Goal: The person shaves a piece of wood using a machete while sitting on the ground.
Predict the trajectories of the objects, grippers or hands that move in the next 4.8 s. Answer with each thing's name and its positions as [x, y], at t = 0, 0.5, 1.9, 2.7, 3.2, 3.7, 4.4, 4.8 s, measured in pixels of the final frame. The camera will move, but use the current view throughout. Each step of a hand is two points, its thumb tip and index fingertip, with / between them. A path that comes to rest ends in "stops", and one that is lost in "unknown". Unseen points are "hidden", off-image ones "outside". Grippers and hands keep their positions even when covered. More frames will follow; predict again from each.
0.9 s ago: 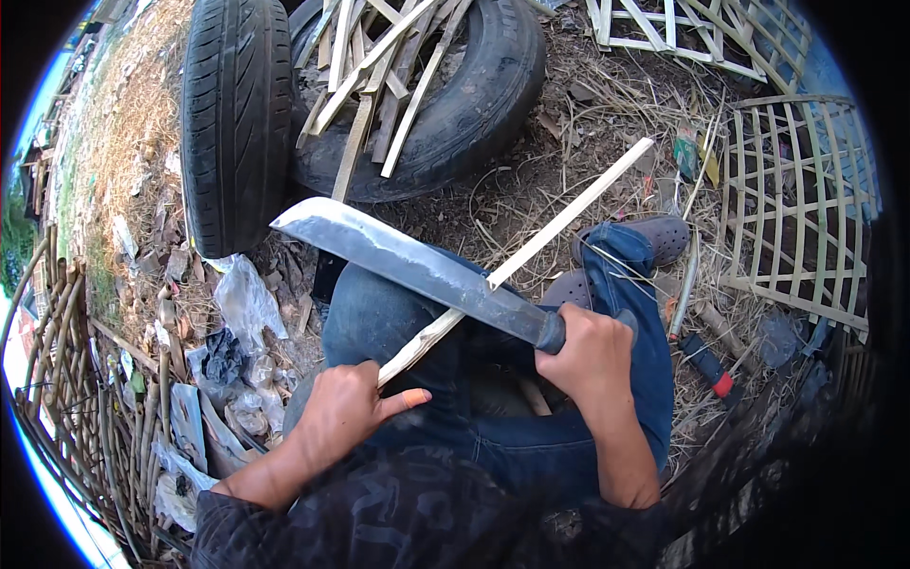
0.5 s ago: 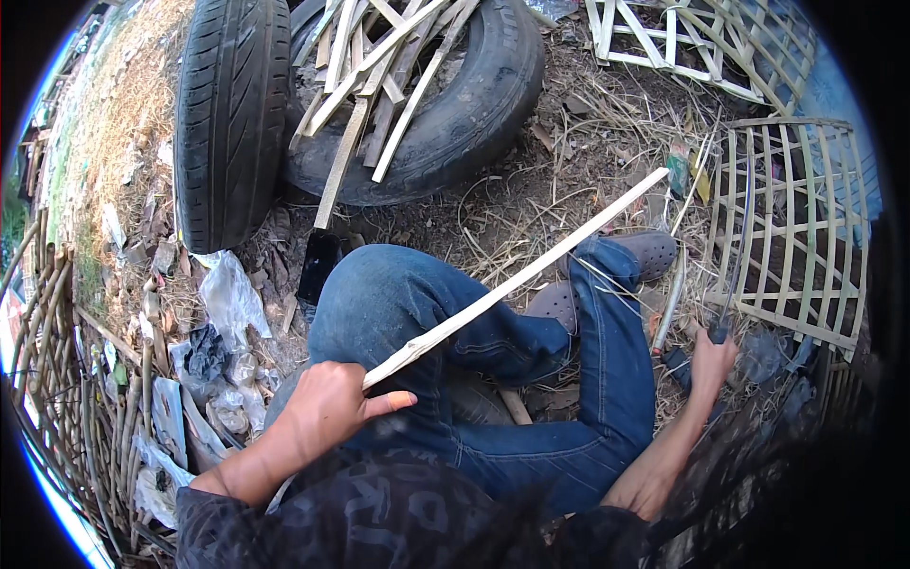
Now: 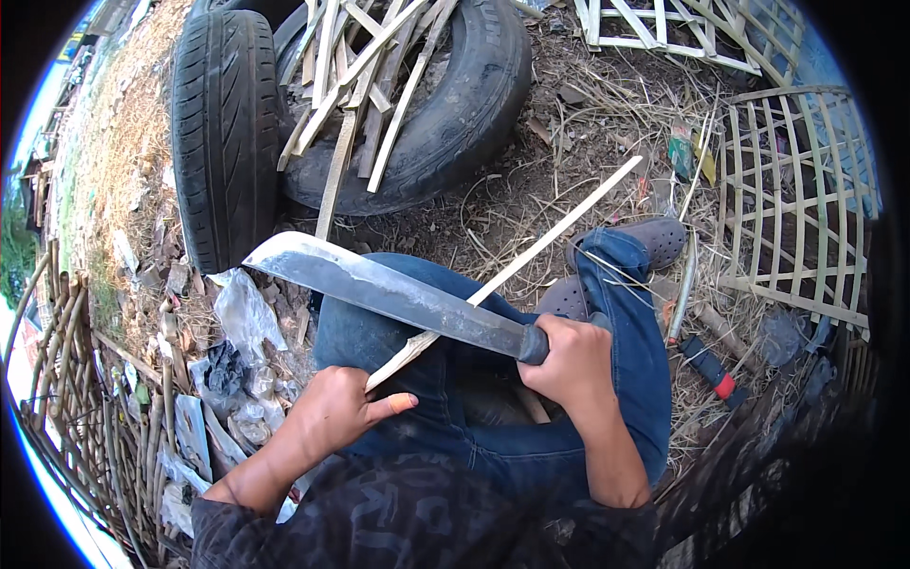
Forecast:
machete with a dark handle: [405, 300] [767, 259] [764, 274] [593, 236] [587, 244] [793, 390] [621, 215] [594, 246]
long pale bamboo strip: [483, 293] [491, 296] [619, 244] [677, 291] [683, 302] [664, 204] [682, 287] [671, 296]
left hand: [415, 402]/[355, 411] [413, 403]/[356, 409] [546, 294]/[496, 246] [608, 365]/[570, 328] [620, 378]/[590, 335] [602, 304]/[559, 294] [598, 360]/[568, 353] [599, 365]/[571, 356]
right hand: [530, 350]/[543, 333] [716, 336]/[716, 345] [675, 332]/[672, 347] [635, 334]/[649, 333] [651, 336]/[665, 333] [735, 386]/[733, 389] [634, 343]/[647, 330] [641, 338]/[655, 331]

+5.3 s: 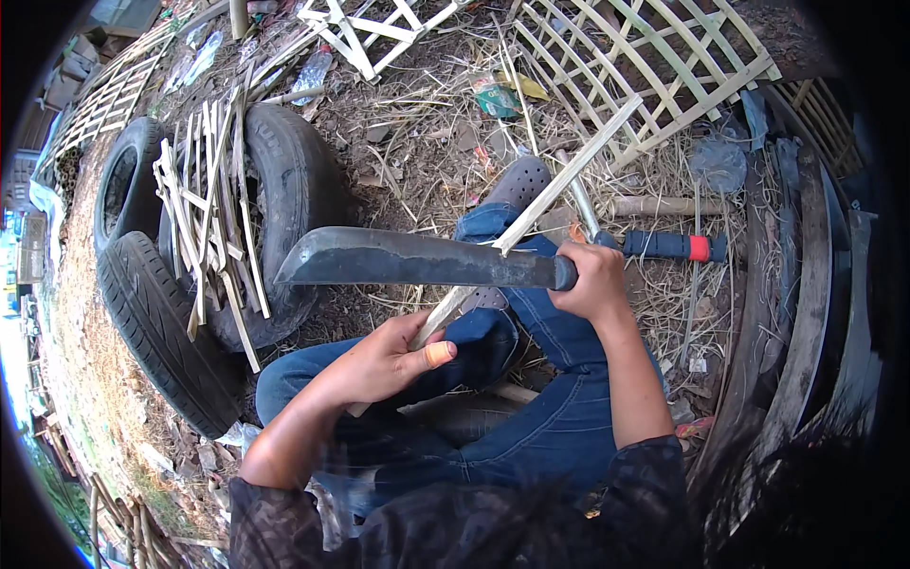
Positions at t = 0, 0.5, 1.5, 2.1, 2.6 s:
machete with a dark handle: [434, 262] [450, 244] [573, 150] [579, 146] [610, 144]
long pale bamboo strip: [506, 242] [500, 236] [479, 253] [492, 248] [451, 206]
left hand: [458, 345]/[441, 349] [450, 338]/[439, 353] [447, 340]/[440, 349] [449, 340]/[437, 351] [417, 304]/[410, 322]
right hand: [555, 275]/[563, 262] [566, 269]/[574, 254] [614, 235]/[624, 235] [612, 230]/[619, 228] [612, 232]/[620, 236]

